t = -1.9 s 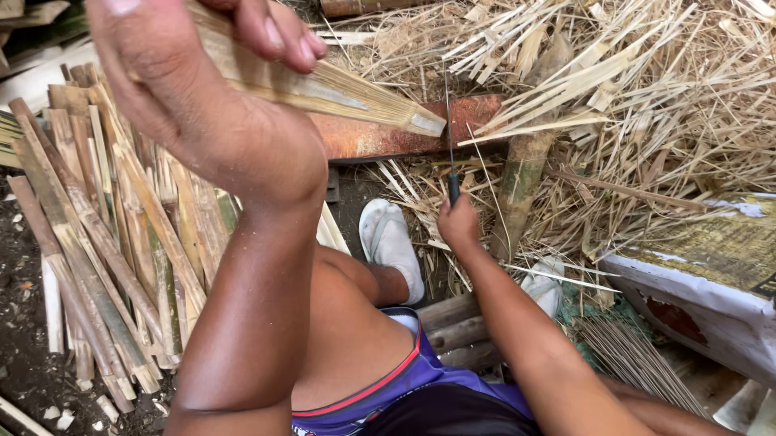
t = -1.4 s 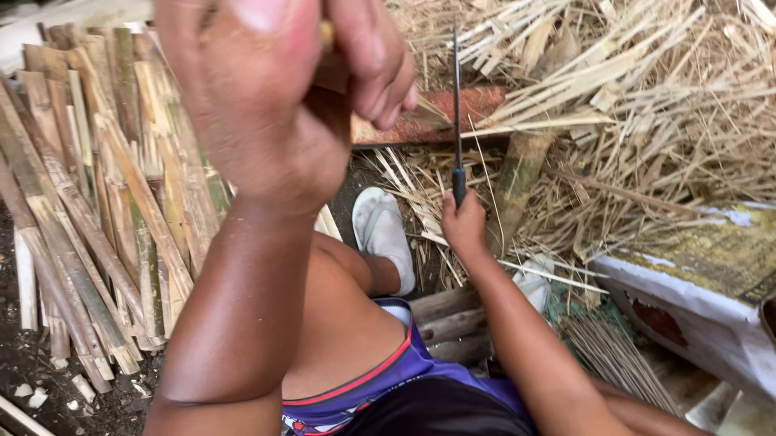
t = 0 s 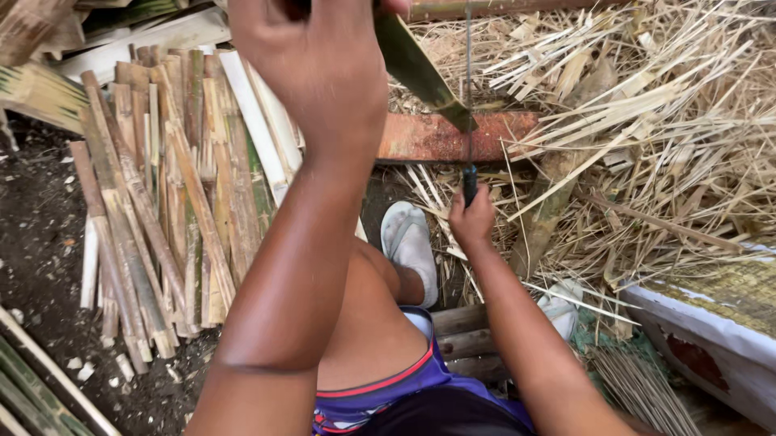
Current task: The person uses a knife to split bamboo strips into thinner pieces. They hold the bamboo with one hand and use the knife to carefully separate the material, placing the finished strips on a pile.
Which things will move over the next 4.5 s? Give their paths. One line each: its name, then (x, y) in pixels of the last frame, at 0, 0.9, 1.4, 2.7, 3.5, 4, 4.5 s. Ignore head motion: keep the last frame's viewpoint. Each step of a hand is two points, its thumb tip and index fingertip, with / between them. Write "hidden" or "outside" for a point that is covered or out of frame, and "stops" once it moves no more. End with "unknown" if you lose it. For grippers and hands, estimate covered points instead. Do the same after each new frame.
long knife with a black and blue handle: (469, 115) (491, 177) (483, 160) (567, 188) (538, 145) (538, 138) (503, 109)
bamboo strip with bright green skin: (415, 67) (220, 160) (209, 167) stops
pale bamboo strip with dark green skin: hidden (287, 193) (282, 189) (754, 333) hidden hidden outside
left hand: outside (235, 118)/(193, 92) (282, 166)/(274, 167) (580, 46)/(589, 60) (651, 234)/(655, 209) (675, 213)/(687, 185) (567, 11)/(592, 2)
right hand: (460, 199)/(471, 199) (487, 228)/(496, 243) (481, 232)/(494, 234) (556, 297)/(567, 273) (528, 241)/(546, 233) (529, 254)/(543, 247) (491, 208)/(503, 204)

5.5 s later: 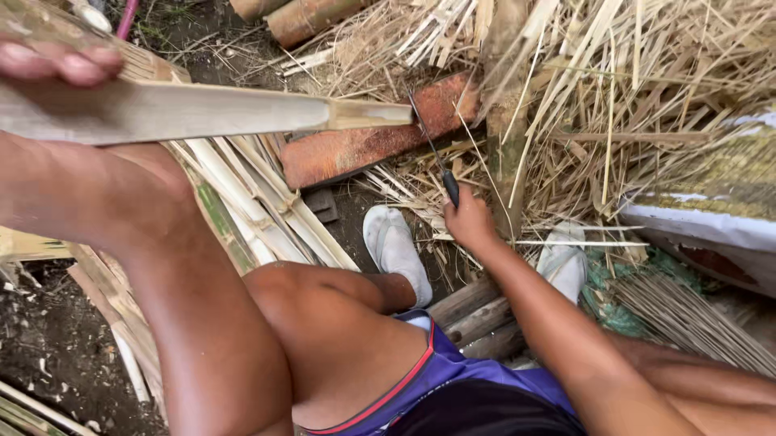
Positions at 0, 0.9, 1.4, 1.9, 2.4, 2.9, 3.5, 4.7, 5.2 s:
long knife with a black and blue handle: (434, 150) (422, 131) (369, 125) (441, 147) (389, 132) (443, 147) (440, 133) (439, 164) (409, 168)
pale bamboo strip with dark green skin: (212, 111) (186, 122) (235, 124) (229, 138) (219, 163) (243, 156) (231, 117) (260, 113) (304, 207)
right hand: (444, 200)/(455, 188) (432, 186)/(444, 184) (401, 213)/(415, 202) (456, 200)/(467, 196) (408, 216)/(425, 209) (453, 201)/(467, 202) (458, 195)/(472, 195) (459, 219)/(470, 197) (416, 222)/(431, 211)

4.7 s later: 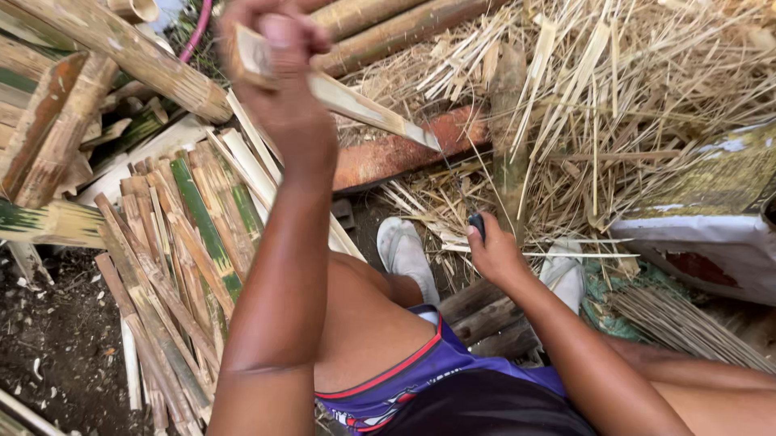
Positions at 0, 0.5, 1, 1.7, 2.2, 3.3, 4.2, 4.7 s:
long knife with a black and blue handle: (453, 179) (429, 179) (363, 161) (441, 183) (421, 157) (410, 132) (446, 162) (411, 134)
pale bamboo strip with dark green skin: (339, 99) (376, 144) (373, 146) (365, 159) (390, 145) (338, 124) (314, 95) (324, 113)
left hand: (296, 46)/(294, 29) (274, 200)/(293, 196) (357, 195)/(311, 222) (265, 210)/(270, 237) (381, 214)/(334, 236) (189, 142)/(252, 132) (218, 112)/(291, 89) (300, 151)/(320, 136)
right hand: (468, 227)/(478, 211) (431, 223)/(445, 216) (429, 240)/(441, 223) (445, 221)/(455, 214) (425, 214)/(437, 206) (424, 196)/(436, 193) (453, 209)/(464, 214) (422, 195)/(432, 190)

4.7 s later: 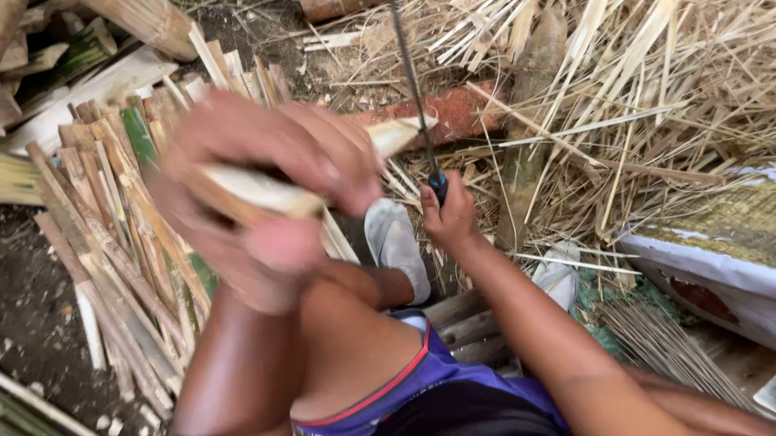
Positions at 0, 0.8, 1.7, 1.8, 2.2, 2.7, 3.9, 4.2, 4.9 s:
long knife with a black and blue handle: (418, 107) (425, 143) (468, 158) (465, 165) (430, 139) (451, 155) (433, 98) (519, 114) (415, 80)
pale bamboo strip with dark green skin: (333, 157) (316, 118) hidden hidden hidden hidden hidden hidden hidden
whitish bamboo strip with gray patches: hidden hidden hidden (226, 276) (226, 276) (217, 216) hidden hidden (580, 202)
left hand: (294, 247)/(322, 178) (209, 60)/(220, 59) unknown
right hand: (425, 181)/(437, 175) (433, 188)/(445, 186) (475, 207)/(491, 210) (474, 209)/(488, 212) (460, 219)/(481, 207) (470, 213)/(486, 211) (464, 198)/(480, 186) (490, 239)/(500, 215) (455, 199)/(472, 191)

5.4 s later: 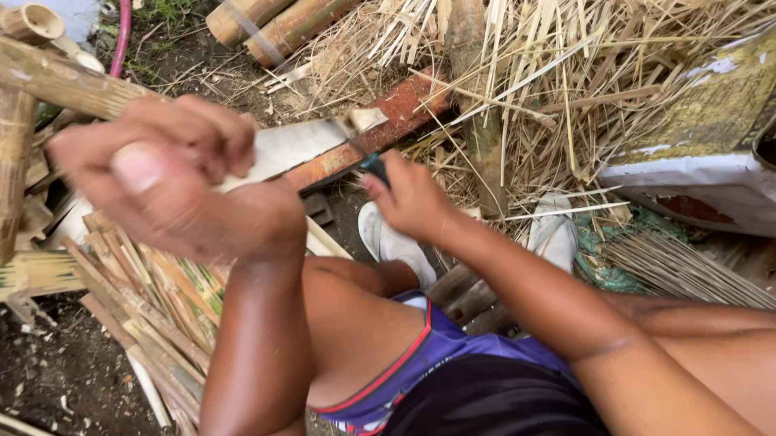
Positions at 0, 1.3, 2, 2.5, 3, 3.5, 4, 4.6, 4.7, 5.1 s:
long knife with a black and blue handle: (321, 107) (351, 130) (343, 124) (367, 128) (348, 136) (374, 107) (379, 119) (350, 116) (342, 123) (369, 117)
whitish bamboo strip with gray patches: (281, 148) (228, 139) (175, 139) (165, 131) (178, 124) (175, 127) (144, 112) (165, 110) (147, 118) (187, 117)
left hand: (140, 154)/(170, 139) outside/(98, 185) outside/(80, 136) outside/(99, 103) (48, 105)/(168, 85) (33, 111)/(150, 94) (85, 97)/(112, 53) (96, 145)/(125, 83) (50, 138)/(104, 85) (108, 156)/(137, 94)
right hand: (371, 178)/(385, 170) (372, 178)/(384, 164) (389, 198)/(402, 191) (388, 179)/(400, 173) (403, 226)/(411, 211) (396, 169)/(410, 164) (418, 189)/(434, 192) (382, 187)/(397, 180) (391, 197)/(404, 187) (410, 183)/(421, 175)

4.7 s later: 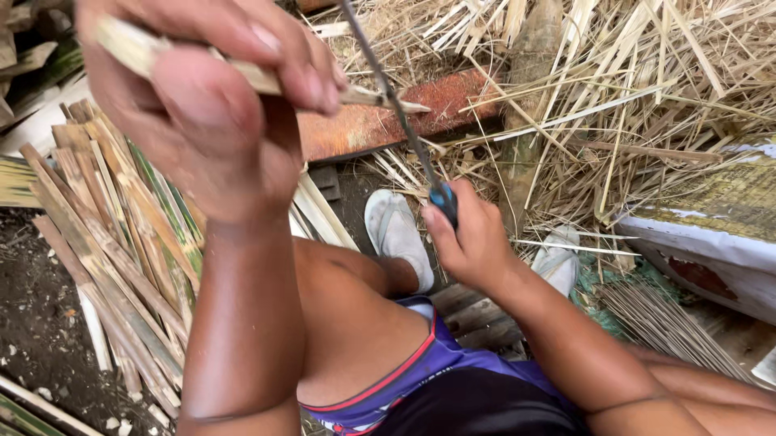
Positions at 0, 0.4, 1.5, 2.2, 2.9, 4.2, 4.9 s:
long knife with a black and blue handle: (400, 115) (413, 111) (440, 133) (546, 113) (392, 146) (350, 201) (327, 199)
whitish bamboo strip with gray patches: (273, 80) (304, 87) (335, 73) (444, 115) (387, 200) (390, 200) (360, 213)
left hand: (207, 93)/(243, 32) (260, 128)/(278, 53) (214, 62)/(208, 20) (426, 35)/(437, 31) (182, 209)/(250, 203) (241, 360)/(260, 354) (144, 389)/(190, 361)
right hand: (431, 204)/(443, 196) (437, 189)/(448, 183) (450, 183)/(462, 186) (532, 186)/(544, 184) (438, 241)/(445, 216) (427, 273)/(430, 237) (401, 250)/(411, 234)

